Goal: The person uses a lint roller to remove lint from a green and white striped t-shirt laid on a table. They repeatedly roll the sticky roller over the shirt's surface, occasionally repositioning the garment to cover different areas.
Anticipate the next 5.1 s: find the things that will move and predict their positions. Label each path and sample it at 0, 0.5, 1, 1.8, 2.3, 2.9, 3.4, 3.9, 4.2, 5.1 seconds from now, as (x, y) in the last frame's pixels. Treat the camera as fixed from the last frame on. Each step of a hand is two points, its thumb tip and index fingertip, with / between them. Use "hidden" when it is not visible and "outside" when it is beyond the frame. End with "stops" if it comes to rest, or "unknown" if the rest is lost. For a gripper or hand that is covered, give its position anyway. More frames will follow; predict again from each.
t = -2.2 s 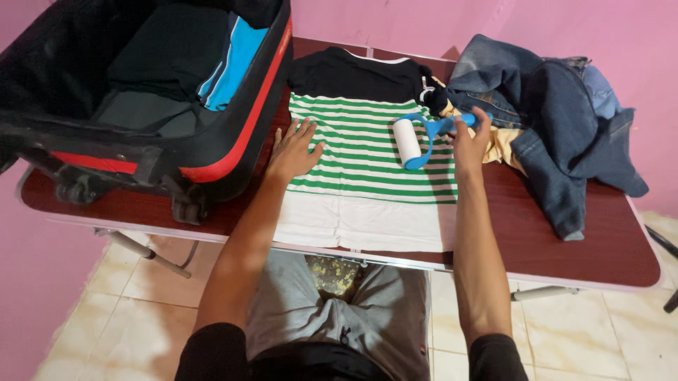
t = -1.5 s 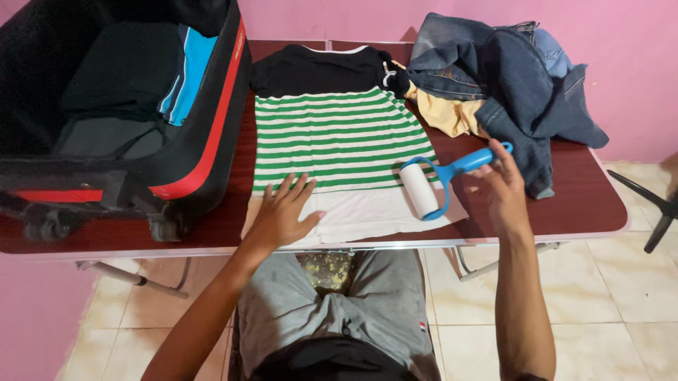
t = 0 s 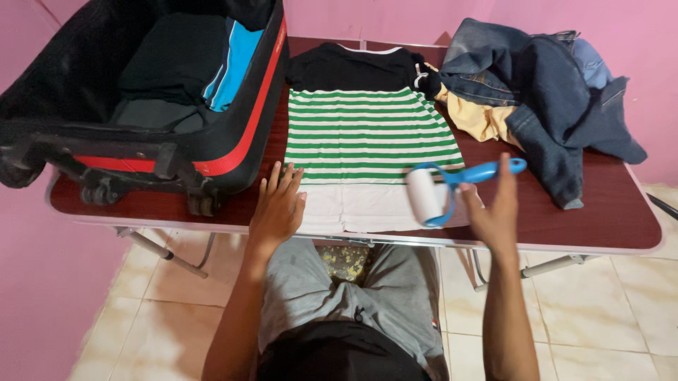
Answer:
blue-handled lint roller: (449, 183) (426, 179) (355, 197) (395, 184) (485, 174) (439, 174) (393, 183) (470, 161) (388, 187) (371, 188)
right hand: (462, 183)/(506, 150) (434, 174)/(475, 142) (360, 191)/(389, 151) (400, 182)/(438, 149) (494, 172)/(545, 154) (446, 172)/(486, 142) (397, 182)/(433, 140) (475, 158)/(524, 130) (397, 183)/(427, 139) (377, 183)/(374, 135)

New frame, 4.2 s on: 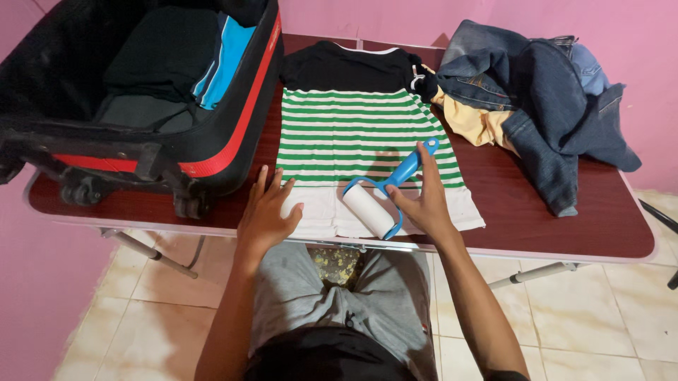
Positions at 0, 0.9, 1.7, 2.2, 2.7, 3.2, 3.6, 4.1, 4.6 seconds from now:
blue-handled lint roller: (383, 193) (366, 193) (396, 158) (451, 181) (416, 185) (409, 160) (423, 170) (428, 163) (381, 88)
green and white striped t-shirt with black top: (358, 134) (358, 134) (358, 134) (358, 134) (358, 144) (357, 149) (358, 154) (362, 172) (356, 171)
left hand: (301, 206)/(293, 179) (298, 203)/(289, 169) (296, 200)/(288, 169) (390, 210)/(381, 175) (385, 240)/(369, 197) (367, 213)/(350, 175) (368, 221)/(350, 180) (357, 213)/(339, 171) (324, 120)/(306, 94)
right hand: (393, 189)/(424, 145) (372, 188)/(370, 139) (404, 153)/(420, 119) (489, 193)/(502, 174) (450, 209)/(460, 186) (427, 195)/(435, 174) (441, 204)/(451, 184) (451, 185)/(462, 164) (391, 100)/(396, 78)

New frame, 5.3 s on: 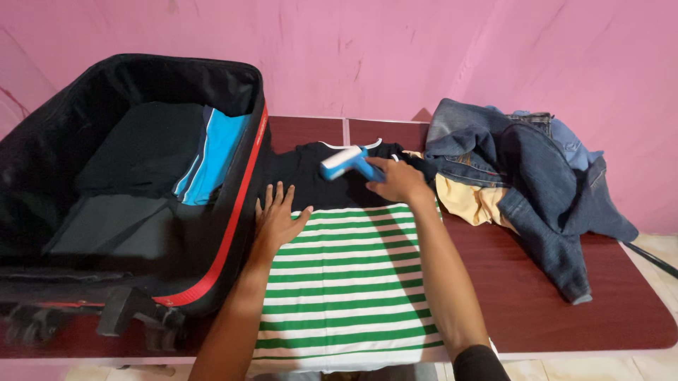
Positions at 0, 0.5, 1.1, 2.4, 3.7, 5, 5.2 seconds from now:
blue-handled lint roller: (354, 163) (350, 162) (348, 170) (319, 163) (331, 180) (383, 158) (381, 159)
right hand: (368, 188)/(368, 159) (362, 182)/(362, 158) (362, 188)/(360, 162) (319, 211)/(324, 166) (329, 222)/(334, 181) (390, 182)/(387, 154) (385, 181)/(387, 157)

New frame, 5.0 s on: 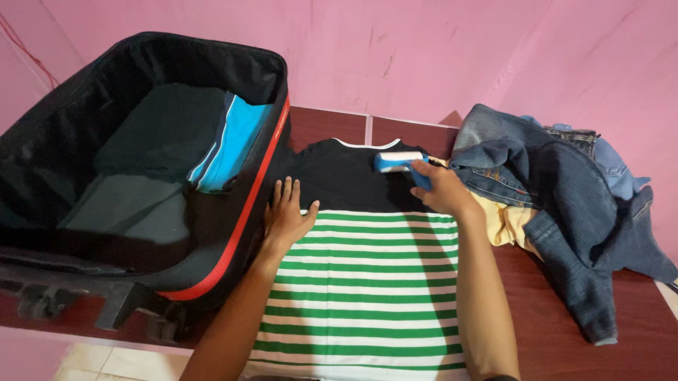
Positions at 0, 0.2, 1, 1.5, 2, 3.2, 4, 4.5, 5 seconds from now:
blue-handled lint roller: (407, 166) (405, 167) (398, 180) (399, 175) (399, 164) (394, 179) (367, 172) stops
right hand: (411, 192)/(411, 162) (406, 191)/(411, 165) (394, 208)/(408, 175) (394, 198)/(408, 171) (384, 197)/(400, 167) (417, 186)/(405, 166) (366, 206)/(374, 175) (364, 213)/(375, 177) (366, 220)/(374, 178)

